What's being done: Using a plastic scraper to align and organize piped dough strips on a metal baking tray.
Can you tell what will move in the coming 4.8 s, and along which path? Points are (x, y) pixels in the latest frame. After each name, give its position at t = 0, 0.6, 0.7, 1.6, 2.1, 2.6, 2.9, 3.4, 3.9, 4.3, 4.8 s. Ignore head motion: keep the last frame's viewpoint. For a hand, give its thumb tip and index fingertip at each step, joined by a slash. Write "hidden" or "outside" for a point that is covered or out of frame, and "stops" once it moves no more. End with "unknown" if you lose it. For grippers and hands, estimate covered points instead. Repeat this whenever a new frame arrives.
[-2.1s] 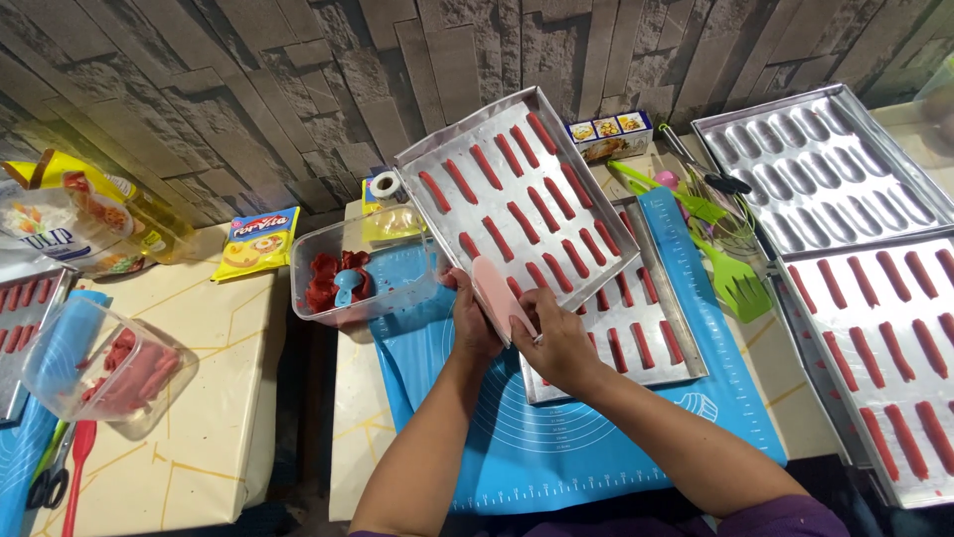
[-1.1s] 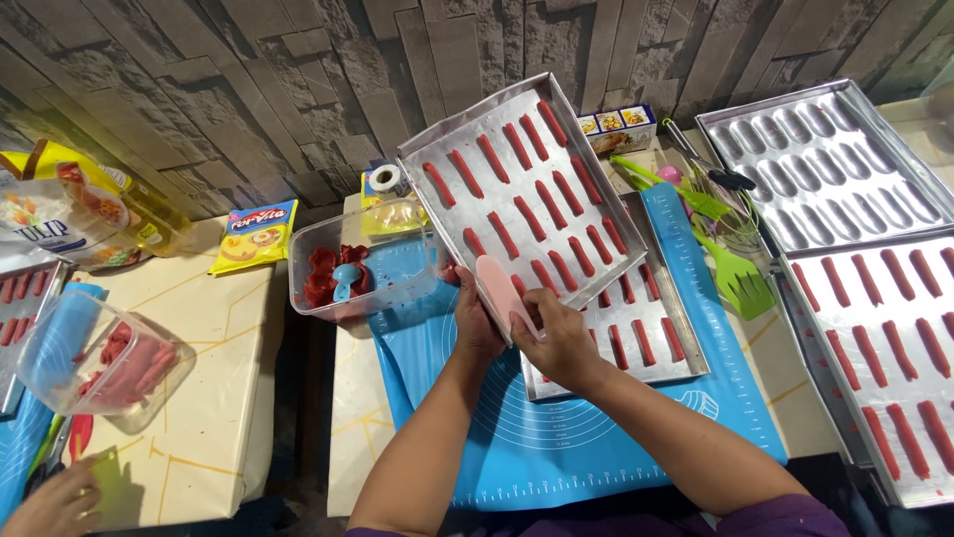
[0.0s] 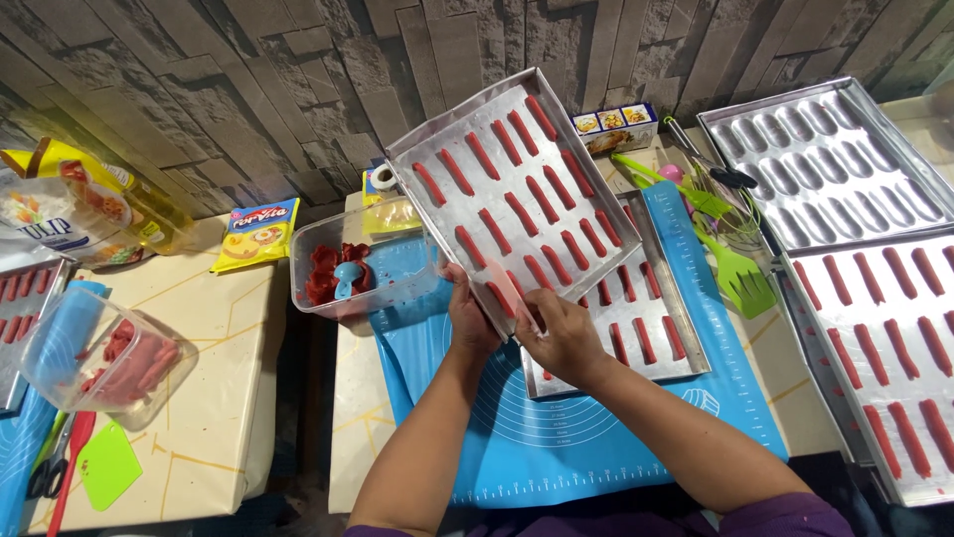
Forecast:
metal baking tray with red dough strips: (513, 197) (543, 212) (549, 215) (523, 206) (533, 205) (532, 204) (529, 205) (546, 214) (569, 222) (571, 231) (585, 240)
pink plastic dough scraper: (510, 291) (513, 287) (515, 289) (510, 293) (516, 281) (527, 277) (514, 292) (529, 276) (561, 255) (604, 217) (549, 267)
left hand: (442, 255)/(486, 240) (456, 253)/(505, 239) (461, 253)/(511, 240) (443, 258)/(494, 241) (456, 263)/(509, 247) (449, 257)/(502, 243) (448, 261)/(498, 241) (460, 255)/(504, 236) (472, 258)/(527, 247) (474, 259)/(533, 253) (489, 262)/(543, 256)
right hand: (511, 310)/(518, 305) (562, 280)/(539, 287) (560, 279)/(540, 287) (515, 317)/(527, 311) (524, 307)/(535, 306) (535, 301)/(550, 308) (518, 318)/(533, 324) (565, 278)/(565, 278) (579, 260)/(595, 251) (596, 244)/(612, 221) (569, 277)/(568, 270)

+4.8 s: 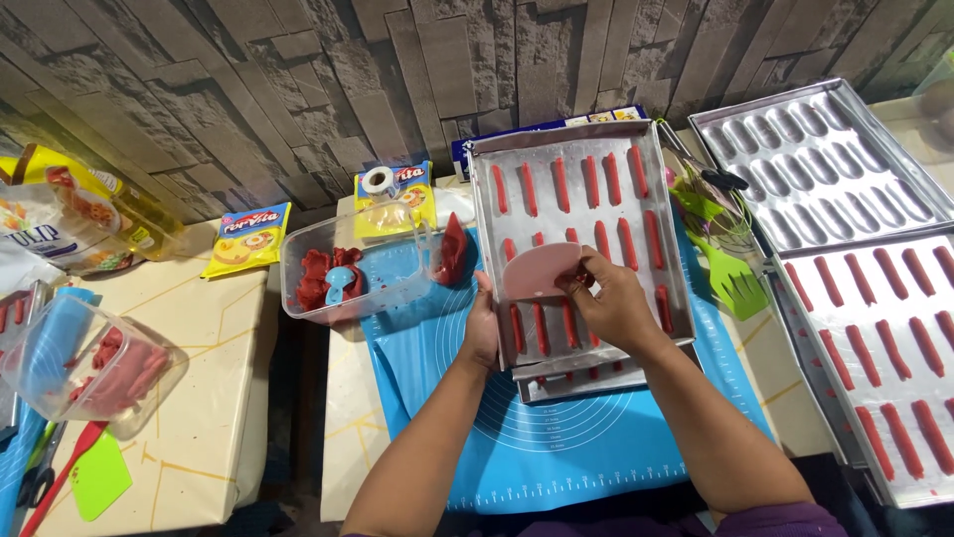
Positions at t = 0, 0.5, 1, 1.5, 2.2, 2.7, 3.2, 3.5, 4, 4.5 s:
metal baking tray with red dough strips: (577, 243) (577, 244) (572, 240) (561, 231) (545, 226) (529, 223) (537, 223) (533, 220) (530, 218) (539, 221)
pink plastic dough scraper: (541, 270) (541, 270) (561, 245) (550, 259) (505, 239) (490, 255) (496, 249) (503, 242) (485, 254) (522, 222)
left hand: (480, 266)/(535, 260) (479, 265)/(533, 259) (476, 266)/(527, 255) (475, 277)/(521, 255) (457, 270)/(510, 255) (444, 271)/(495, 249) (448, 267)/(500, 249) (447, 269)/(497, 253) (448, 271)/(496, 248) (453, 272)/(506, 248)
right hand: (562, 281)/(561, 273) (567, 281)/(559, 274) (566, 258)/(574, 256) (529, 273)/(550, 270) (498, 259)/(509, 245) (485, 279)/(487, 263) (483, 270)/(489, 262) (486, 267)/(494, 267) (474, 279)/(480, 271) (496, 254)/(512, 231)

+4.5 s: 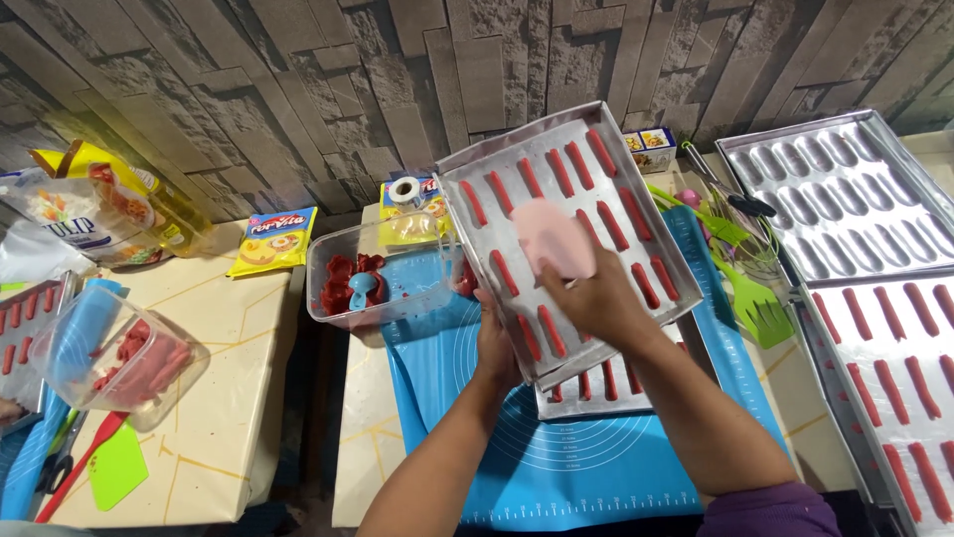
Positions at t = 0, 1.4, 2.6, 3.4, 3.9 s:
metal baking tray with red dough strips: (566, 239) (543, 230) (591, 257) (584, 254) (583, 253)
pink plastic dough scraper: (553, 240) (532, 248) (555, 242) (569, 230) (580, 244)
left hand: (479, 285)/(532, 264) (457, 282)/(510, 258) (496, 286)/(547, 284) (484, 280)/(545, 278) (486, 259)/(533, 305)
right hand: (526, 270)/(543, 248) (521, 272)/(532, 278) (571, 240)/(560, 236) (582, 242)/(571, 232) (571, 246)/(559, 243)

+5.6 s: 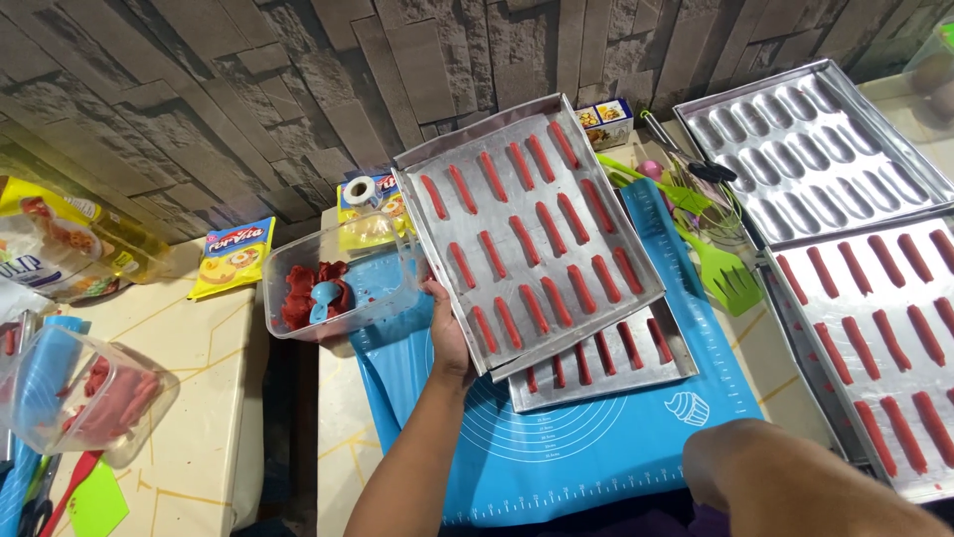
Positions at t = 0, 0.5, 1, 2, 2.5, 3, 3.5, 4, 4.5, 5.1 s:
pink plastic dough scraper: hidden (585, 221) (549, 229) (554, 217) (551, 197) (552, 198) (548, 204) (571, 184) (568, 187) (587, 174)
right hand: (884, 254)/(884, 224) (602, 242)/(599, 214) (587, 230)/(559, 218) (593, 224)/(573, 209) (573, 197)/(561, 187) (573, 199)/(560, 191) (579, 204)/(559, 196) (607, 185)/(587, 176) (605, 191)/(581, 181) (619, 176)/(600, 168)

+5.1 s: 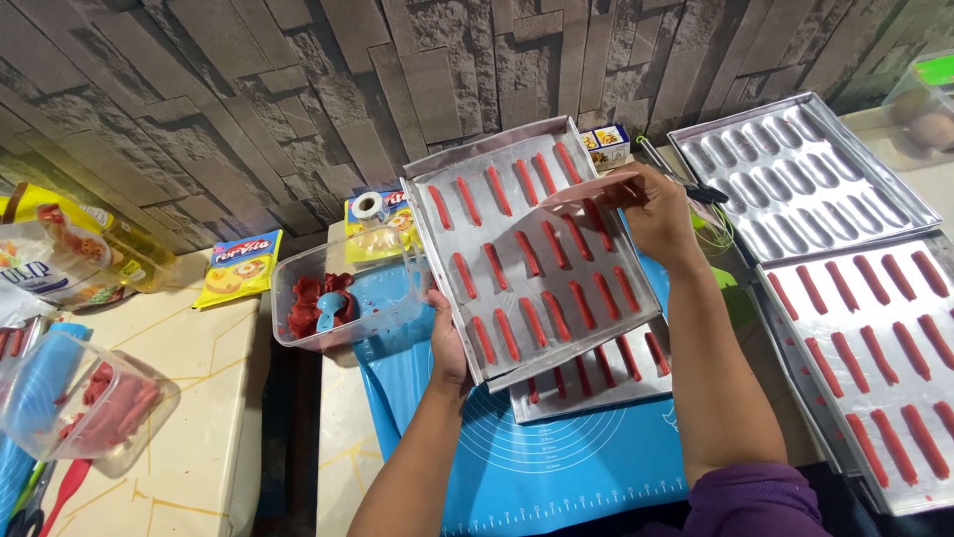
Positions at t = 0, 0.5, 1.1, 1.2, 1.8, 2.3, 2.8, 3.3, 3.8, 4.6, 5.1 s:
metal baking tray with red dough strips: (529, 251) (529, 252) (514, 239) (514, 239) (508, 239) (508, 240) (516, 241) (505, 238) stops
pink plastic dough scraper: (587, 189) (593, 194) (578, 184) (571, 190) (580, 179) (584, 206) (585, 210) (586, 209) (602, 230) (598, 231) (591, 236)
right hand: (617, 192)/(600, 184) (628, 201)/(604, 184) (587, 202)/(590, 207) (580, 208)/(583, 212) (586, 204)/(587, 205) (595, 224)/(593, 237) (595, 226)/(591, 234) (591, 224)/(599, 232) (626, 239)/(619, 217) (611, 232)/(610, 220) (606, 231)/(605, 224)

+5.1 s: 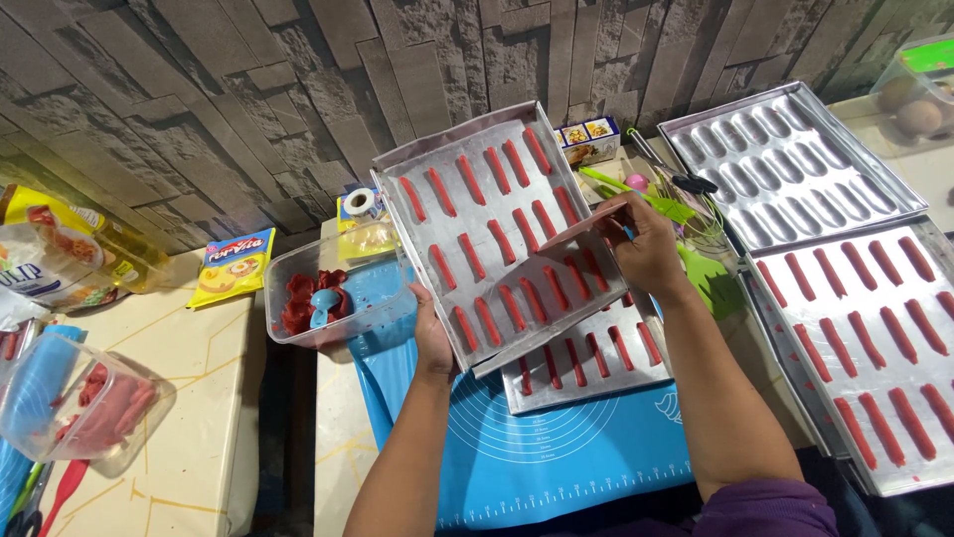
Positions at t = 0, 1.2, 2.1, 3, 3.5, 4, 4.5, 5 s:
metal baking tray with red dough strips: (498, 237) (493, 237) (462, 230) (454, 228) (456, 229) (455, 228) (458, 229) (489, 234)
pink plastic dough scraper: (581, 228) (570, 240) (559, 228) (553, 238) (550, 244) (561, 230) (529, 262) (524, 272)
left hand: (403, 276)/(462, 261) (398, 275)/(453, 257) (392, 281)/(438, 253) (386, 285)/(427, 254) (387, 282)/(431, 253) (386, 283)/(430, 252) (384, 285)/(438, 252) (405, 278)/(461, 258)
right hand: (597, 224)/(595, 216) (590, 236)/(581, 231) (575, 235)/(577, 240) (563, 247)/(569, 257) (555, 258)/(558, 244) (564, 241)/(567, 244) (534, 278)/(532, 266) (541, 266)/(534, 262)

